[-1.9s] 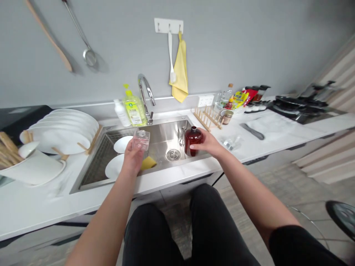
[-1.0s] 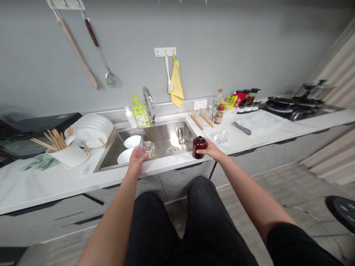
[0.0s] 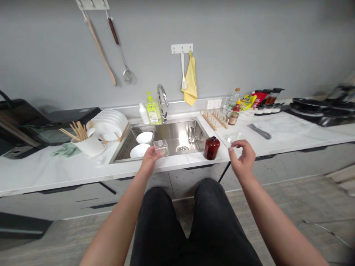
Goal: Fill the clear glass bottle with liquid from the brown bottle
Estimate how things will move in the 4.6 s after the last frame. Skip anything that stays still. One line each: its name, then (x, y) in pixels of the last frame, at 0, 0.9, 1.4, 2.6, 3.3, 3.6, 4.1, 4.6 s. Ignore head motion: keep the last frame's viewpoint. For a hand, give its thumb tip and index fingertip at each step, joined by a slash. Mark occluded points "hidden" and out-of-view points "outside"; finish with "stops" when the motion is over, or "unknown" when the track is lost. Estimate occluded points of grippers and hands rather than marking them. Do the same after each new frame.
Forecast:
clear square glass bottle: (161, 148) (172, 151) (172, 153) (201, 198) (198, 209) (198, 209) (198, 205) (193, 204)
white spray cap: (100, 163) (96, 159) hidden (189, 187) (187, 197) (185, 199) (186, 194) (183, 195)
left hand: (164, 154)/(158, 148) (103, 156)/(94, 158) unknown
right hand: (223, 149)/(226, 144) (170, 158)/(173, 148) (170, 161)/(174, 150) (190, 205)/(192, 183) (189, 214)/(190, 192) (188, 218)/(189, 192) (189, 212)/(189, 191) (187, 214)/(186, 193)

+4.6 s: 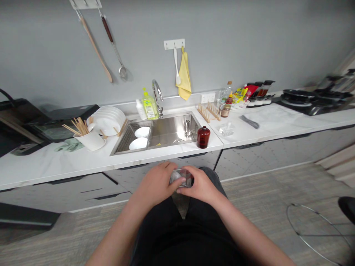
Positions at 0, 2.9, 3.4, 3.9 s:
clear square glass bottle: (183, 179) (100, 148) stops
clear square glass bottle: (227, 129) (227, 129) (227, 129) (228, 150)
white spray cap: (221, 130) (221, 130) (221, 130) (220, 152)
left hand: (179, 181)/(180, 174) (110, 148)/(89, 149) unknown
right hand: (179, 190)/(179, 173) (224, 138)/(232, 135) (221, 132)/(233, 128) (222, 156)/(228, 146)

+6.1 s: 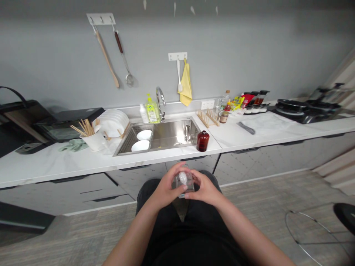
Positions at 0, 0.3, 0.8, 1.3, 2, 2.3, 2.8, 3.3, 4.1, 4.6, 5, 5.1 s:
clear square glass bottle: (186, 185) (185, 184) (184, 185) (185, 182) (186, 183) (185, 182) (178, 178) (172, 170) (174, 166) (173, 171) (177, 175) (175, 176)
white spray cap: (183, 177) (182, 177) (181, 178) (178, 169) (178, 168) (178, 168) (161, 169) (87, 165) (91, 158) (101, 155) stops
left hand: (188, 185)/(185, 163) (187, 184)/(183, 164) (185, 185)/(184, 164) (181, 172)/(178, 161) (181, 171)/(177, 159) (181, 171)/(177, 159) (164, 171)/(165, 165) (90, 166)/(83, 167) (96, 157)/(90, 158) (170, 183)/(166, 165) (178, 186)/(174, 170) (177, 186)/(172, 171)
right hand: (184, 198)/(182, 174) (184, 198)/(183, 175) (183, 198)/(182, 175) (182, 194)/(183, 175) (183, 194)/(185, 175) (183, 194)/(184, 175) (177, 188)/(179, 171) (170, 180)/(172, 165) (172, 175)/(174, 161) (172, 180)/(174, 163) (174, 188)/(176, 168) (176, 188)/(177, 165)

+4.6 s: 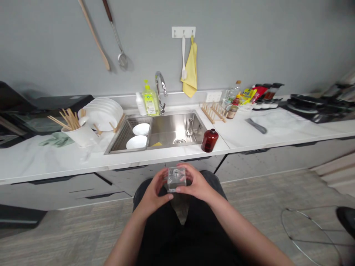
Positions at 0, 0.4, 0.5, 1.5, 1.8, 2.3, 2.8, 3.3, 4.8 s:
brown bottle: (210, 140) (210, 140) (210, 140) (211, 140) (211, 146) (205, 177) (197, 180) (194, 182) (192, 182)
clear square glass bottle: (176, 179) (180, 185) (179, 186) (167, 179) (169, 179) (174, 177) (174, 176) (170, 175) (169, 175)
left hand: (172, 194)/(167, 170) (182, 199)/(176, 177) (181, 200)/(175, 178) (169, 191)/(162, 171) (171, 190)/(164, 171) (175, 189)/(171, 164) (173, 188)/(169, 165) (170, 187)/(167, 163) (170, 184)/(173, 160)
right hand: (175, 192)/(177, 169) (178, 202)/(179, 175) (180, 203)/(181, 172) (203, 146)/(216, 134) (203, 152)/(211, 142) (198, 192)/(202, 165) (192, 195)/(194, 169) (190, 197)/(191, 172) (189, 198)/(190, 173)

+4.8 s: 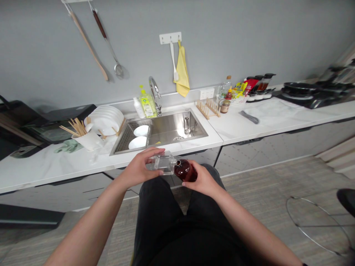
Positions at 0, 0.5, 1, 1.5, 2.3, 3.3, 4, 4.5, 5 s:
left hand: (164, 171)/(166, 152) (164, 170)/(168, 151) (164, 171)/(168, 151) (164, 170)/(169, 151) (164, 171)/(170, 150) (165, 170)/(170, 146) stops

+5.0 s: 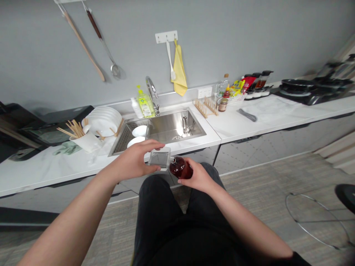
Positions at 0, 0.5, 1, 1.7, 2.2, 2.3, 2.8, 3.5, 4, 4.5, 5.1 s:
brown bottle: (180, 168) (178, 161) (177, 151) (175, 134) (172, 126) (172, 124) (172, 123) (173, 121) stops
clear square glass bottle: (160, 159) (157, 150) (159, 138) (159, 122) (157, 113) (157, 113) (161, 111) (163, 108) stops
left hand: (161, 167)/(167, 147) (160, 158)/(166, 139) (162, 147)/(166, 129) (161, 127)/(164, 114) (159, 117)/(162, 107) (159, 117)/(162, 107) (160, 114)/(165, 106) (161, 111)/(167, 103) (161, 109)/(168, 101) (161, 108)/(169, 102) (161, 109)/(170, 104)
right hand: (179, 181)/(178, 161) (176, 174)/(176, 154) (175, 162)/(176, 145) (173, 143)/(174, 130) (170, 134)/(171, 121) (170, 133)/(171, 121) (170, 131)/(171, 120) (170, 129)/(172, 118) stops

